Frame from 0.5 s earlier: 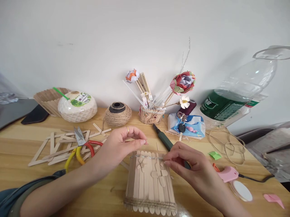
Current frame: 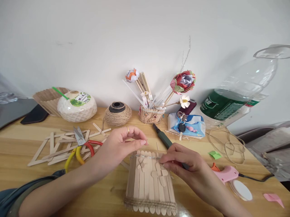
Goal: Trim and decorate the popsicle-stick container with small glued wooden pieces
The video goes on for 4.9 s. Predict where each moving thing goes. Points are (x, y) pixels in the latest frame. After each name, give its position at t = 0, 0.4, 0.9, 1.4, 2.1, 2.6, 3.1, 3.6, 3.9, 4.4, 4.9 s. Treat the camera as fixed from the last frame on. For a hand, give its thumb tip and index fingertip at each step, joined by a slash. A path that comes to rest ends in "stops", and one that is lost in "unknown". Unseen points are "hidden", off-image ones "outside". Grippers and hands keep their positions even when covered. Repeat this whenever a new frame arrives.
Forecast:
left hand: (146, 140)/(145, 142) (146, 140)/(145, 143) (145, 137)/(144, 140) (146, 147)/(147, 146) (156, 172)/(157, 177) (154, 169)/(154, 174) (154, 167)/(155, 174) (153, 167)/(154, 173) (153, 167)/(154, 173) (153, 167)/(155, 173) (148, 153)/(149, 161)
right hand: (163, 161)/(159, 166) (164, 161)/(166, 168) (170, 146)/(167, 150) (172, 153)/(171, 158) (167, 169)/(165, 175) (169, 170)/(162, 173) (169, 170)/(162, 173) (169, 170)/(162, 173) (169, 170)/(161, 170) (169, 169)/(161, 171) (172, 173)/(170, 178)

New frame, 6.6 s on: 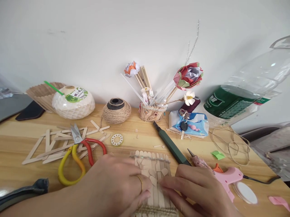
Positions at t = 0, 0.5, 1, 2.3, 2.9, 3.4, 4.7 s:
left hand: (143, 185)/(142, 195) (142, 181)/(140, 196) (153, 182)/(140, 197) (140, 186)/(147, 194) (142, 186)/(142, 198) (153, 188)/(148, 192) (148, 182)/(147, 192)

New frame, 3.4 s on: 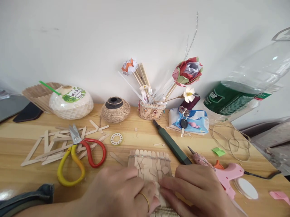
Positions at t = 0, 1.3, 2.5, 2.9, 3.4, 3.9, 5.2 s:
left hand: (153, 187)/(148, 191) (148, 181)/(147, 191) (149, 179)/(151, 188) (147, 178)/(151, 190) (146, 177)/(149, 189) (145, 177)/(150, 189) (139, 129)/(140, 128)
right hand: (168, 183)/(161, 187) (167, 180)/(159, 182) (174, 175)/(165, 176) (173, 181)/(163, 190) stops

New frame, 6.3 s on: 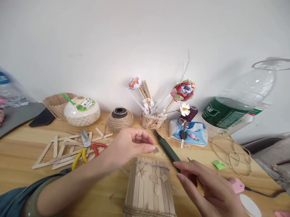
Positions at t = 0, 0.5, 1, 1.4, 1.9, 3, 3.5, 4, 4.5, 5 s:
rounded wooden petal piece: (156, 150) (168, 174) (166, 183) (164, 190) stops
left hand: (156, 148)/(154, 146) (163, 168)/(169, 173) (153, 152)/(157, 157) (154, 176)/(155, 185) (141, 201)/(148, 200) (143, 194)/(149, 199) (137, 149)/(140, 150) (133, 133)/(142, 129) (132, 129)/(141, 133) (133, 130)/(140, 133)
right hand: (178, 174)/(175, 167) (170, 181)/(175, 195) (171, 185)/(176, 196) (167, 190)/(166, 197) (168, 188)/(166, 197) (169, 189)/(166, 196) (175, 170)/(171, 175) (193, 154)/(192, 173) (206, 151)/(210, 172) (192, 151)/(191, 145)

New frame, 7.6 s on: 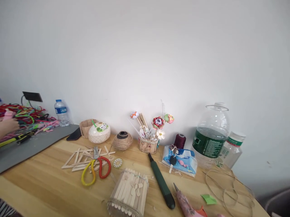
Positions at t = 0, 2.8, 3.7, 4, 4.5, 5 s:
popsicle-stick container: (129, 193) (134, 161) stops
long wooden petal piece: (133, 192) (137, 161) hidden hidden hidden hidden
short wooden petal piece: (140, 185) (142, 156) hidden hidden hidden hidden
rounded wooden petal piece: (138, 192) (141, 160) hidden hidden hidden hidden

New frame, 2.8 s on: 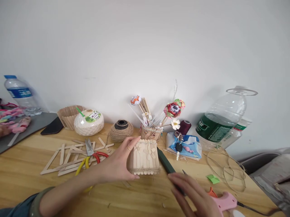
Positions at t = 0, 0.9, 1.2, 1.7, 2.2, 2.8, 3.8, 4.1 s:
popsicle-stick container: (144, 157) (147, 160) (146, 159) (146, 159) (146, 158) (142, 144) (133, 133) (138, 143)
left hand: (136, 177)/(140, 137) (138, 180)/(144, 139) (139, 180)/(143, 139) (138, 179)/(142, 138) (138, 177)/(142, 138) (138, 162)/(138, 128) (132, 147)/(126, 119) (132, 155)/(132, 124)
right hand: (173, 184)/(167, 173) (149, 161)/(147, 161) (147, 162)/(145, 157) (151, 158)/(153, 160) (153, 155)/(157, 160) (164, 151)/(160, 149) (172, 151)/(170, 150) (157, 162)/(153, 162)

